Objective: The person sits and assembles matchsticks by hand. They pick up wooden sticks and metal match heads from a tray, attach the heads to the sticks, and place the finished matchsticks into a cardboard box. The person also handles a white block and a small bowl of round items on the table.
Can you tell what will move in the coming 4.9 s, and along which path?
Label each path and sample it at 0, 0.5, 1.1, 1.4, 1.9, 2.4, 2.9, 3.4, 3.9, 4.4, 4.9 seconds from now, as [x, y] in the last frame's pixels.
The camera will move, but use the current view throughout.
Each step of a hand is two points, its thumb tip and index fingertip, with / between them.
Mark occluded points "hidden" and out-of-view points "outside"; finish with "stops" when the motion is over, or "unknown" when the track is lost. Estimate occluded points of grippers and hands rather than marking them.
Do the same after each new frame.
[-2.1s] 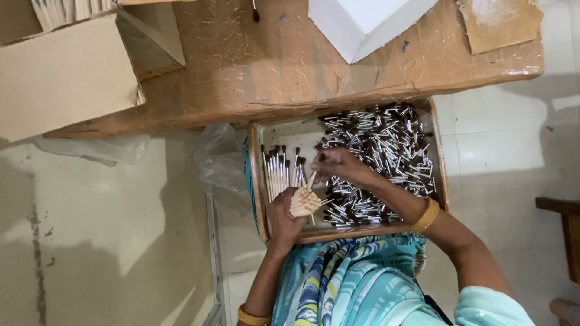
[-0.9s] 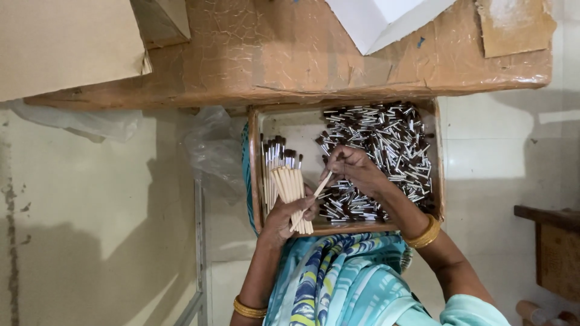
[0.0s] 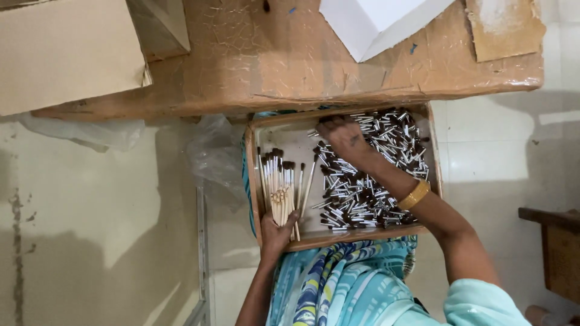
bundle of wooden sticks: [281, 205] [286, 194] [283, 206] [278, 198] [288, 192] [284, 204] [270, 196] [294, 203] [275, 200] [284, 188] [283, 199]
dark-tipped metal head: hidden [323, 166] [311, 163] [311, 163] hidden hidden hidden hidden hidden hidden hidden
dark-tipped metal head: hidden hidden hidden [323, 132] [325, 167] hidden hidden hidden hidden hidden hidden
dark-tipped metal head: hidden hidden hidden hidden hidden hidden [305, 164] [309, 179] hidden hidden hidden
left hand: [297, 213]/[296, 211] [304, 198]/[305, 192] [297, 211]/[291, 203] [294, 202]/[294, 199] [305, 196]/[307, 192] [295, 209]/[289, 202] [289, 199]/[289, 191] [303, 205]/[300, 196] [294, 205]/[291, 201] [301, 192]/[304, 185] [297, 206]/[293, 197]
right hand: [337, 132]/[323, 127] [329, 159]/[326, 161] [322, 143]/[315, 128] [322, 136]/[325, 133] [326, 164]/[324, 165] [317, 149]/[305, 132] [311, 155]/[307, 155] [311, 170]/[310, 174] [320, 134]/[322, 132] [322, 159]/[320, 160] [320, 139]/[314, 126]

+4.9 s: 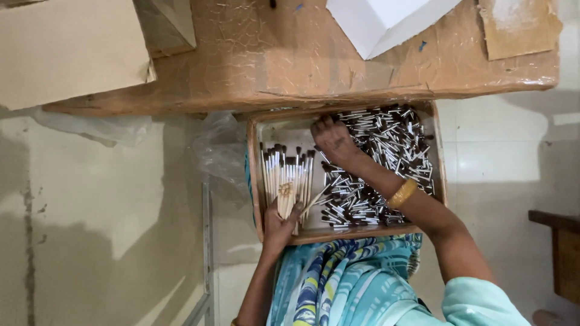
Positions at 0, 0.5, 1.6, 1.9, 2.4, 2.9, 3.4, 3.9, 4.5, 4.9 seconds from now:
bundle of wooden sticks: [286, 198] [286, 192] [282, 195] [283, 190] [285, 188] [289, 196] [302, 195] [279, 190] [311, 201] [280, 191]
dark-tipped metal head: hidden hidden hidden hidden hidden hidden hidden [324, 147] [324, 169] hidden
left hand: [301, 205]/[297, 197] [304, 193]/[305, 186] [299, 196]/[299, 192] [303, 190]/[302, 185] [299, 197]/[296, 188] [301, 203]/[299, 200] [307, 204]/[303, 193] [297, 190]/[299, 182] [315, 198]/[310, 190] [295, 195]/[287, 183]
right hand: [325, 138]/[319, 125] [323, 153]/[319, 156] outside/[395, 308] [350, 311]/[357, 289] [280, 252]/[274, 248] [334, 143]/[325, 136] [334, 153]/[326, 143] [326, 150]/[324, 146] [321, 165]/[320, 168] [323, 138]/[322, 130]

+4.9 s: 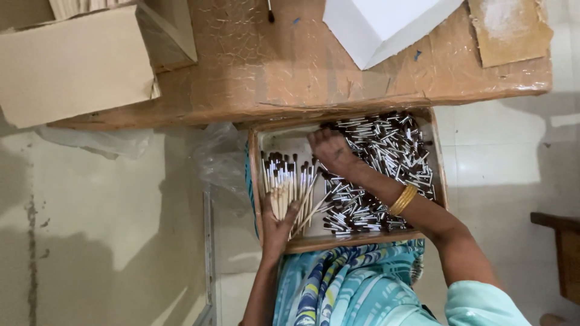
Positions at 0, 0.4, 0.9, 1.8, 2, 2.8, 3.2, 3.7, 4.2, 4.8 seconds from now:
bundle of wooden sticks: [281, 200] [281, 199] [296, 205] [289, 190] [289, 191] [285, 204] [284, 200] [288, 200] [298, 210] [281, 196]
left hand: [296, 203]/[288, 191] [298, 198]/[302, 190] [299, 209]/[294, 197] [305, 192]/[309, 186] [308, 193]/[310, 187] [297, 207]/[286, 195] [300, 202]/[305, 194] [306, 204]/[310, 196] [299, 212]/[298, 198] [299, 197]/[305, 190]
right hand: [322, 146]/[320, 138] [319, 157]/[316, 160] [319, 173]/[323, 171] [327, 158]/[324, 157] [329, 158]/[326, 160] [322, 162]/[319, 147] [320, 164]/[318, 164] [327, 170]/[326, 171] [311, 161]/[314, 161] [321, 158]/[320, 159]

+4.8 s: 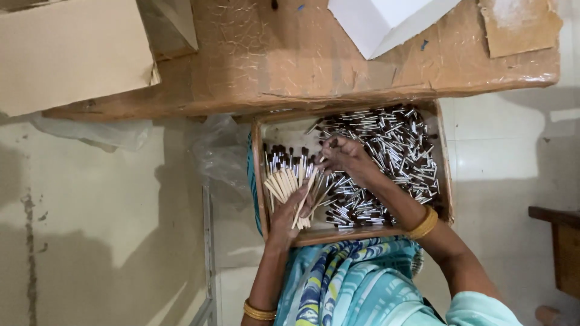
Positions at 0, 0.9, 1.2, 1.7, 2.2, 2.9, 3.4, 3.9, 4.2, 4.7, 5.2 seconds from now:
bundle of wooden sticks: [285, 189] [289, 200] [283, 194] [287, 196] [290, 196] [278, 193] [289, 191] [290, 204] [261, 194] [260, 194] [279, 202]
dark-tipped metal head: hidden hidden hidden hidden hidden [333, 145] [329, 172] hidden hidden hidden hidden
dark-tipped metal head: hidden hidden hidden hidden hidden hidden hidden hidden [311, 138] [301, 162] [309, 171]
left hand: [303, 190]/[308, 183] [301, 204]/[292, 194] [303, 194]/[307, 183] [310, 198]/[312, 191] [290, 200]/[284, 181] [295, 195]/[298, 194] [310, 194]/[311, 187] [299, 205]/[295, 197] [281, 193]/[275, 183] [279, 192]/[283, 182] [297, 198]/[297, 191]
right hand: [326, 151]/[324, 152] [323, 137]/[317, 130] [331, 151]/[327, 152] [329, 165]/[329, 167] [319, 188]/[308, 183] [328, 147]/[330, 142] [332, 165]/[329, 166] [318, 161]/[314, 151] [312, 148]/[308, 146] [307, 151]/[306, 153] [310, 165]/[310, 169]

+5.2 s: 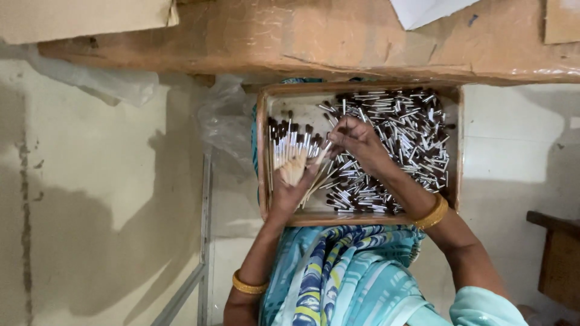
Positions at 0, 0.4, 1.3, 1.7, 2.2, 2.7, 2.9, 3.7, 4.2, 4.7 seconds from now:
bundle of wooden sticks: [293, 170] [307, 172] [302, 162] [298, 176] [297, 163] [314, 177] [298, 171] [291, 159] [311, 169] [293, 172]
left hand: [313, 169]/[313, 161] [311, 179]/[311, 162] [326, 167]/[326, 163] [302, 182]/[296, 165] [316, 163]/[322, 155] [311, 183]/[315, 166] [307, 179]/[305, 168] [310, 161]/[315, 153] [321, 169]/[320, 158] [304, 177]/[305, 172]
right hand: [334, 136]/[333, 140] [340, 110]/[341, 102] [346, 137]/[345, 140] [340, 128]/[340, 126] [347, 127]/[343, 130] [344, 136]/[341, 138] [340, 117]/[342, 123] [342, 120]/[339, 122] [342, 133]/[342, 135] [333, 101]/[333, 93]

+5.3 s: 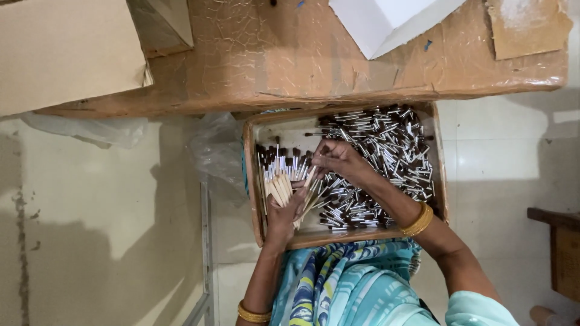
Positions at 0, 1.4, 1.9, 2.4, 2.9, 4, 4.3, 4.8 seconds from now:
bundle of wooden sticks: [281, 192] [278, 198] [288, 195] [278, 205] [280, 198] [280, 200] [287, 194] [296, 200]
dark-tipped metal head: hidden [317, 143] [321, 166] hidden hidden hidden hidden hidden
dark-tipped metal head: hidden hidden hidden hidden hidden [312, 143] [320, 167] hidden
left hand: [302, 193]/[302, 185] [292, 199]/[294, 195] [306, 195]/[308, 191] [285, 209]/[284, 197] [294, 198]/[297, 188] [293, 200]/[296, 187] [301, 196]/[306, 189] [298, 205]/[297, 191]
right hand: [317, 159]/[316, 161] [313, 148]/[313, 146] [320, 164]/[321, 165] [324, 142]/[319, 131] [320, 152]/[316, 153] [310, 146]/[310, 145] [321, 163]/[317, 164] [323, 162]/[328, 161]

